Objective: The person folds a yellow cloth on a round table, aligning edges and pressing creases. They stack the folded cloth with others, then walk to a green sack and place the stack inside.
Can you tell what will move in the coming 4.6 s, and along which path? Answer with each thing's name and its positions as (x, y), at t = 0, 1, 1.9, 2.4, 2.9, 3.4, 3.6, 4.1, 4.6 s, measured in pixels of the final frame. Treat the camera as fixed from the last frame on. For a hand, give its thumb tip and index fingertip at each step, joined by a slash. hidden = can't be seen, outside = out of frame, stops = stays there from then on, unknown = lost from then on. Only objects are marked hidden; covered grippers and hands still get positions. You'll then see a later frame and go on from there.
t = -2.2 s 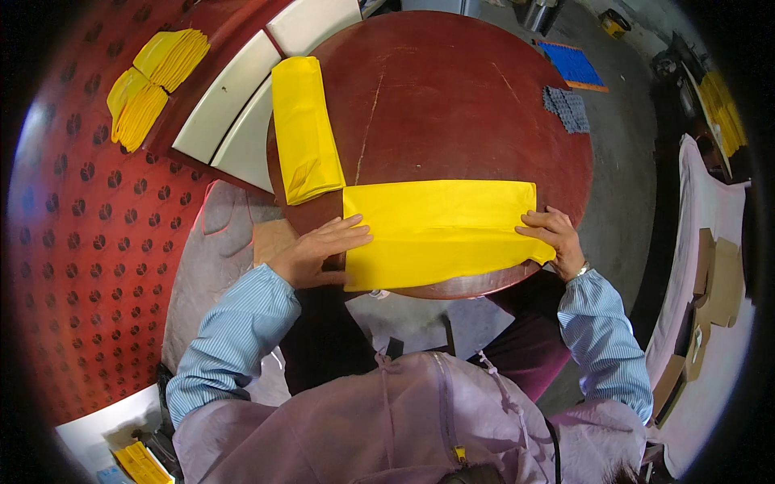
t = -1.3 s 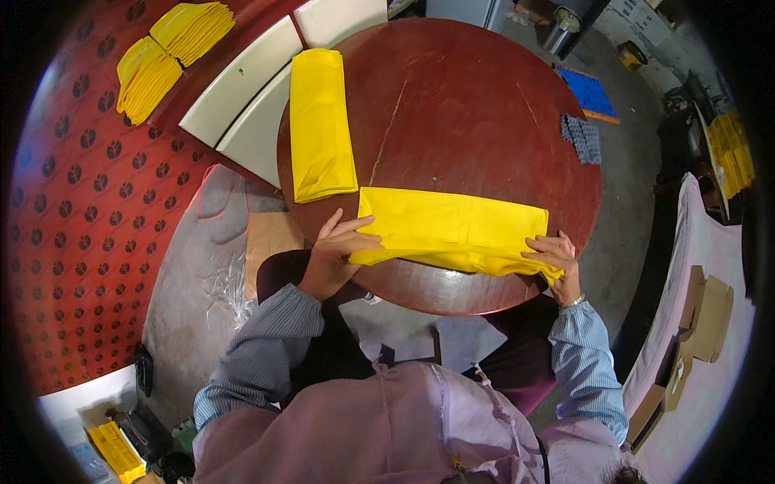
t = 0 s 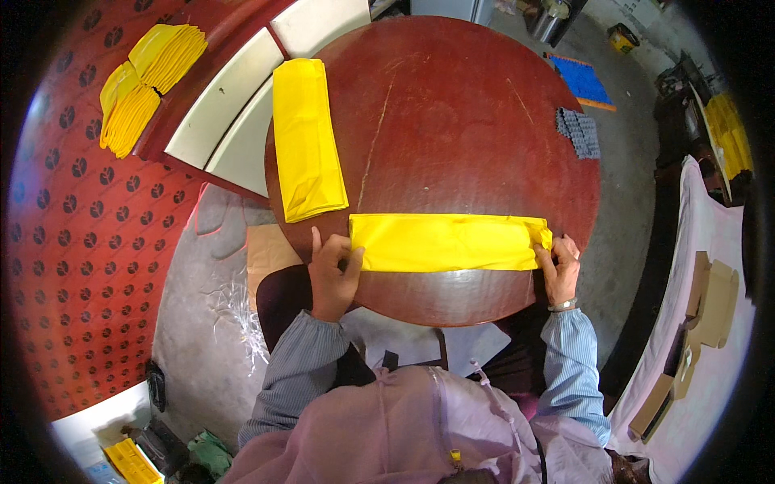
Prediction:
left hand: (359, 248)/(350, 253) (364, 254)/(368, 236) (453, 247)/(415, 201) (450, 240)/(415, 200) (448, 242)/(416, 201) (458, 253)/(416, 202) (457, 254)/(416, 201) (452, 246)/(417, 200) (452, 244)/(419, 199)
right hand: (538, 248)/(547, 253) (535, 247)/(548, 255) (532, 240)/(540, 242) (493, 268)/(487, 256) (524, 261)/(533, 245) (531, 248)/(542, 234) (533, 243)/(545, 227) (537, 240)/(550, 224) (535, 254)/(546, 234)

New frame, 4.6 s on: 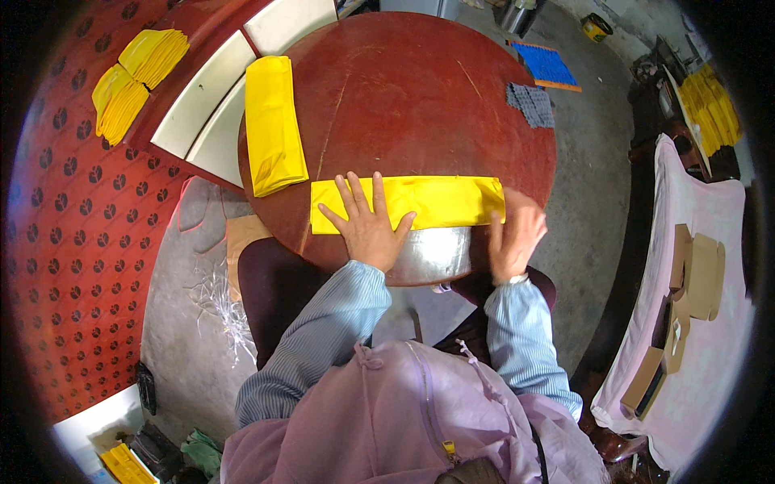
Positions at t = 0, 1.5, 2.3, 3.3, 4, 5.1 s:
left hand: (410, 213)/(375, 173) (421, 239)/(379, 183) (424, 240)/(382, 182) (425, 223)/(386, 172) (402, 222)/(386, 181) (350, 246)/(357, 232)
right hand: (490, 216)/(498, 195) (441, 225)/(432, 191) (448, 239)/(431, 229) (466, 232)/(456, 211) (437, 221)/(432, 193) (415, 243)/(415, 224)

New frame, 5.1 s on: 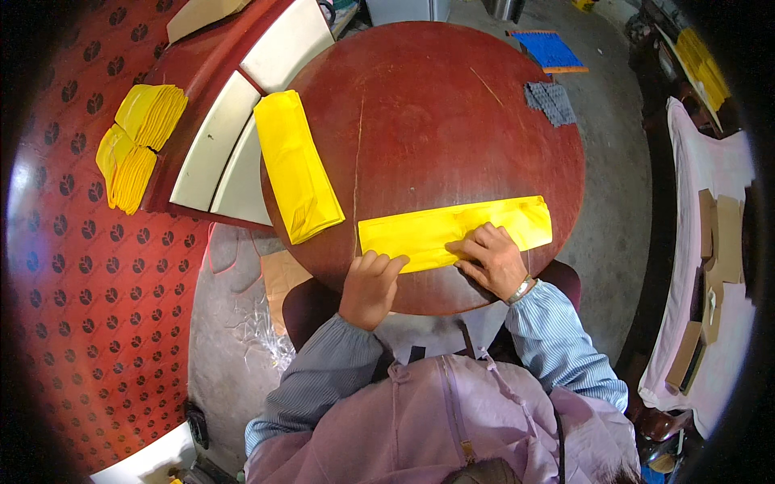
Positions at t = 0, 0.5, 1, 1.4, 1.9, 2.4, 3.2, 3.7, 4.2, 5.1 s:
yellow cloth: (453, 232) (458, 236) (460, 239) (457, 217) (461, 216) (459, 222) (456, 229) (458, 225) (460, 238) (457, 235)
left hand: (395, 278)/(400, 264) (413, 272)/(406, 262) (413, 266)/(424, 256) (445, 243)/(444, 218) (441, 247)/(449, 237) (397, 258)/(393, 247) (385, 250)/(389, 234) (414, 269)/(433, 254) (395, 280)/(399, 271) (483, 248)/(488, 221)
right hand: (459, 266)/(458, 248) (475, 254)/(483, 245) (524, 244)/(532, 237) (529, 225)/(528, 217) (480, 252)/(481, 239) (505, 247)/(509, 241) (530, 237)/(531, 230) (472, 264)/(462, 247) (487, 271)/(493, 260) (493, 267)/(494, 251)

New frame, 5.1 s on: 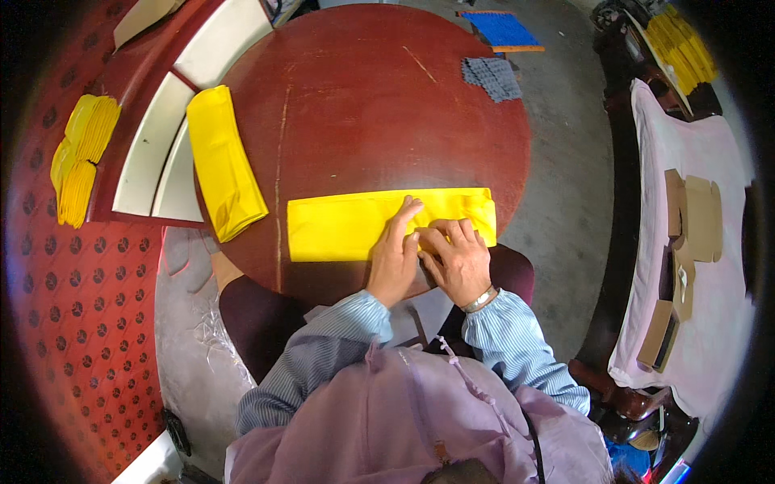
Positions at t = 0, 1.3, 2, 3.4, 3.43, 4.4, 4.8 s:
left hand: (414, 234)/(418, 206) (452, 237)/(463, 224) (456, 241)/(468, 228) (467, 258)/(471, 227) (466, 257)/(472, 227) (462, 251)/(474, 227) (463, 251)/(475, 227)
right hand: (427, 253)/(426, 237) (494, 224)/(496, 216) (483, 218)/(489, 208) (491, 226)/(491, 213) (491, 227)/(491, 215) stops

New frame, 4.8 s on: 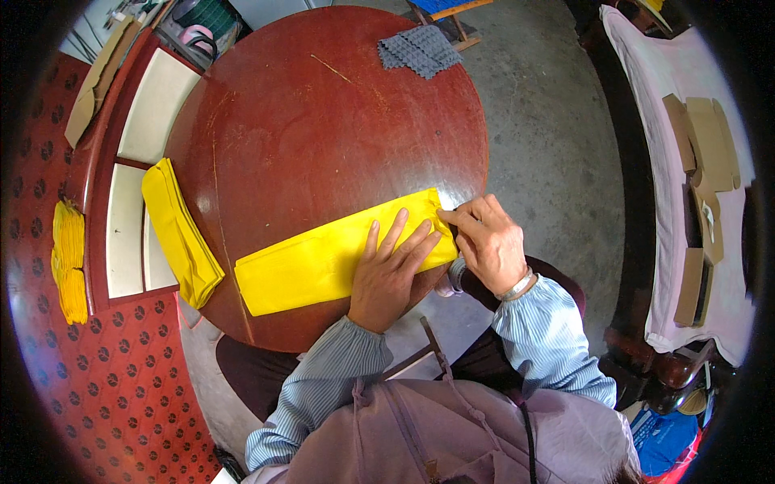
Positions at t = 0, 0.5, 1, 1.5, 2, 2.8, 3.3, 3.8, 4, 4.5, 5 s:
left hand: (430, 266)/(437, 236) (436, 267)/(431, 231) (421, 243)/(430, 230) (421, 237)/(415, 211) (426, 239)/(424, 208) (427, 238)/(427, 212) (425, 237)/(438, 213) (423, 234)/(430, 203) (423, 235)/(426, 197) (422, 236)/(425, 192) (423, 236)/(426, 191)
right hand: (463, 235)/(449, 216) (446, 229)/(445, 208) (441, 216)/(447, 203) (443, 222)/(452, 214) (445, 150)/(445, 129) (453, 222)/(442, 207) (456, 213)/(447, 198) (465, 216)/(451, 203) (462, 221)/(449, 208) stops

